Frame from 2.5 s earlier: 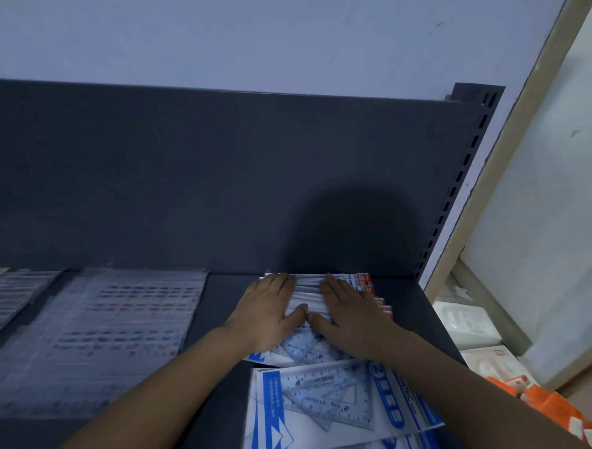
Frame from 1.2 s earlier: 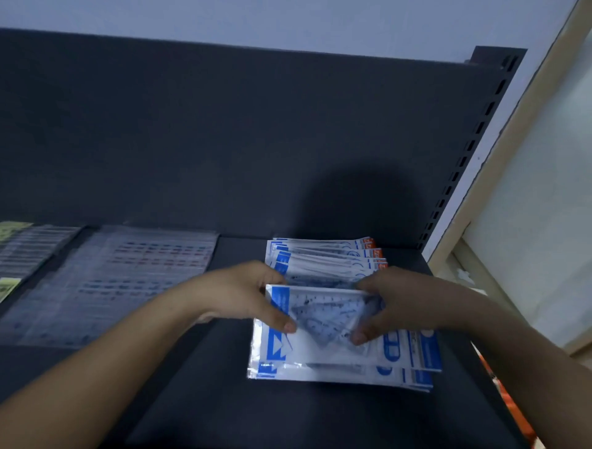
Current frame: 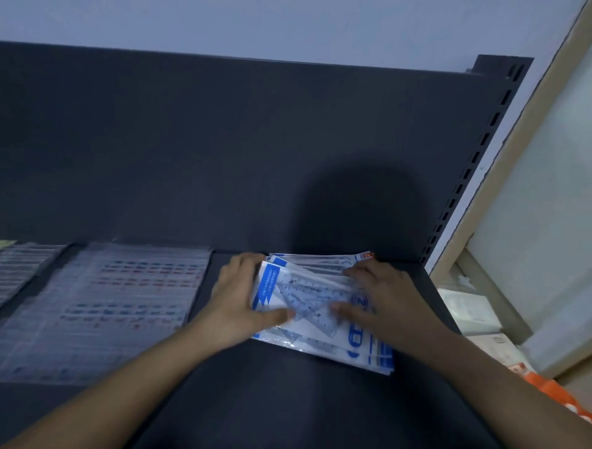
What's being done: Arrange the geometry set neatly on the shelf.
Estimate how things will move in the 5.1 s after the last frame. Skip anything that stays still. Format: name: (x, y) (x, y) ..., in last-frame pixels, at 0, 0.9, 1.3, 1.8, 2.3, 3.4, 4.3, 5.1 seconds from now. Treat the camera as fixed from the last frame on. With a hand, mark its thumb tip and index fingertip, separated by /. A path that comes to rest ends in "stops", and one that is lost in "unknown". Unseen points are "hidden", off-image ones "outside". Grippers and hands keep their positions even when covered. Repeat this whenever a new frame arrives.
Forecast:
stack of blue and white geometry set packets: (322, 307) (321, 312) (323, 320) (322, 336) (322, 327) (320, 332) (321, 334) (322, 340)
left hand: (300, 316)/(275, 258) (321, 331)/(303, 265) (288, 310)/(282, 271) (286, 309)/(291, 267) (287, 327)/(299, 301) (305, 306)/(298, 261) (291, 276)/(277, 244) (301, 314)/(291, 263)
right hand: (324, 304)/(337, 269) (325, 322)/(325, 269) (301, 348)/(307, 280) (295, 392)/(306, 320) (290, 377)/(288, 291) (327, 307)/(339, 260) (327, 281)/(348, 253) (322, 312)/(321, 265)

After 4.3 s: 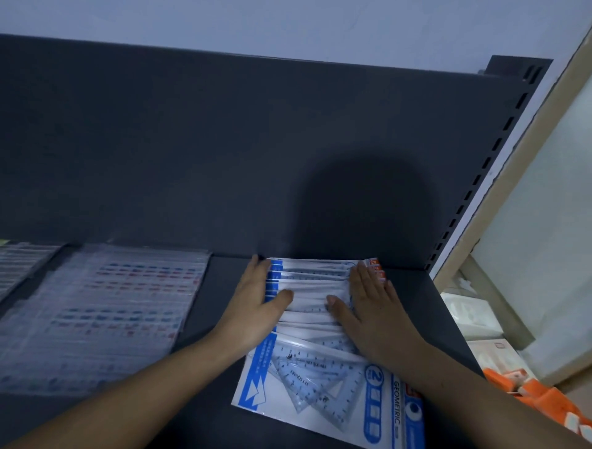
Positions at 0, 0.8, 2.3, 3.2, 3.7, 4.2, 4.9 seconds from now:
stack of blue and white geometry set packets: (322, 344) (323, 353) (325, 353) (324, 331) (326, 339) (323, 350) (323, 353)
left hand: (292, 283)/(278, 249) (302, 327)/(292, 271) (311, 299)/(298, 261) (323, 288)/(301, 252) (306, 293)/(298, 247) (286, 428)/(297, 319) (283, 341)/(282, 318)
right hand: (329, 290)/(352, 259) (325, 324)/(323, 271) (329, 300)/(335, 266) (330, 293)/(331, 256) (331, 283)/(333, 247) (348, 397)/(337, 334) (365, 364)/(345, 315)

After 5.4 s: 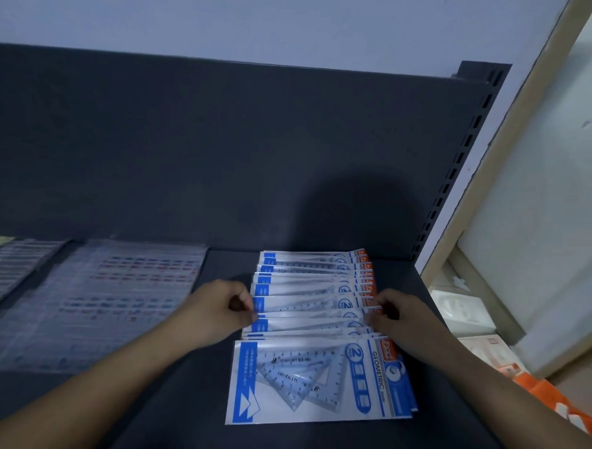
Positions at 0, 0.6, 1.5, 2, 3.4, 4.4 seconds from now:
left hand: (258, 314)/(254, 314) (257, 299)/(233, 313) (258, 331)/(236, 349) (251, 323)/(249, 334) (254, 315)/(248, 323) (253, 304)/(254, 288)
right hand: (359, 313)/(368, 312) (358, 309)/(367, 298) (359, 326)/(374, 329) (363, 319)/(372, 325) (369, 315)/(368, 295) (368, 300)/(363, 281)

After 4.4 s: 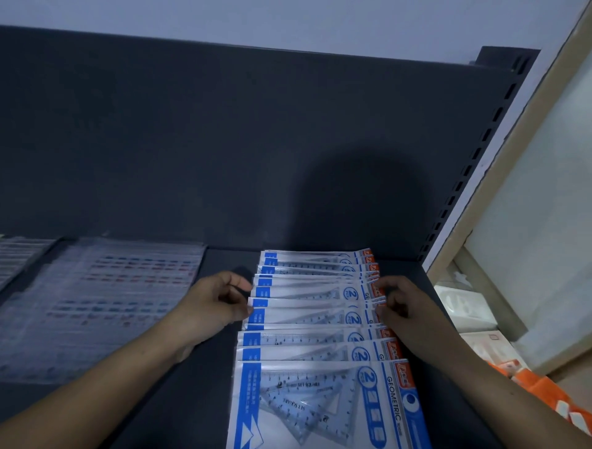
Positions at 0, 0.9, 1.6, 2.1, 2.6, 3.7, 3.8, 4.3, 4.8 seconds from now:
stack of blue and white geometry set packets: (319, 344) (320, 343) (322, 345) (322, 347) (319, 352) (325, 361) (325, 361) (325, 362) (318, 362)
left hand: (253, 309)/(254, 292) (251, 301)/(259, 293) (286, 300)/(271, 295) (299, 387)/(302, 295) (289, 329)/(294, 314) (274, 323)/(272, 330) (273, 313)/(273, 322) (296, 404)/(309, 325) (278, 395)/(302, 324)
right hand: (375, 305)/(370, 285) (365, 296)/(369, 305) (364, 290)/(367, 279) (317, 366)/(325, 291) (331, 338)/(325, 308) (348, 327)/(356, 336) (347, 328)/(358, 335) (324, 377)/(304, 329) (311, 354)/(309, 333)

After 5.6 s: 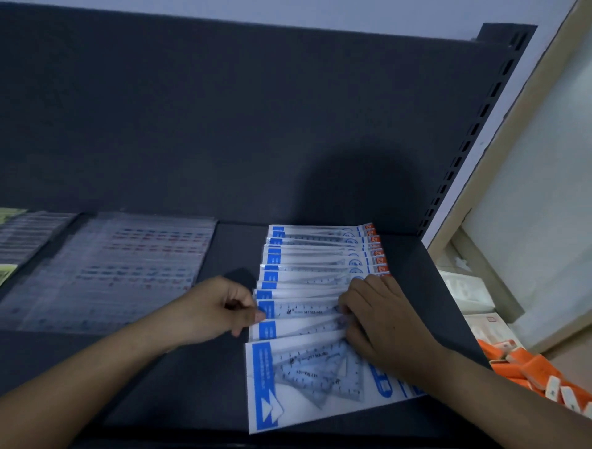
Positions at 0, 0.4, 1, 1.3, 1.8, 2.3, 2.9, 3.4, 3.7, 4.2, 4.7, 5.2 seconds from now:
stack of blue and white geometry set packets: (326, 319) (325, 319) (324, 316) (324, 315) (322, 316) (314, 316) (327, 315) (332, 318) (329, 318) (328, 313) (326, 313) (323, 307)
left hand: (271, 312)/(258, 328) (276, 351)/(271, 351) (274, 324)/(265, 327) (269, 313)/(266, 317) (265, 315)/(264, 315) (266, 365)/(287, 293) (275, 339)/(269, 308) (287, 355)/(276, 302) (274, 339)/(266, 294) (266, 307)/(261, 323) (271, 312)/(258, 323) (268, 311)/(251, 321)
right hand: (350, 313)/(348, 312) (352, 314)/(348, 312) (353, 318)/(348, 314) (350, 322)/(346, 312) (333, 368)/(319, 306) (334, 370)/(323, 302) (380, 370)/(365, 292) (393, 373)/(367, 295) (385, 323)/(375, 306) (386, 313)/(390, 317) (381, 305)/(383, 315) (379, 302)/(380, 309)

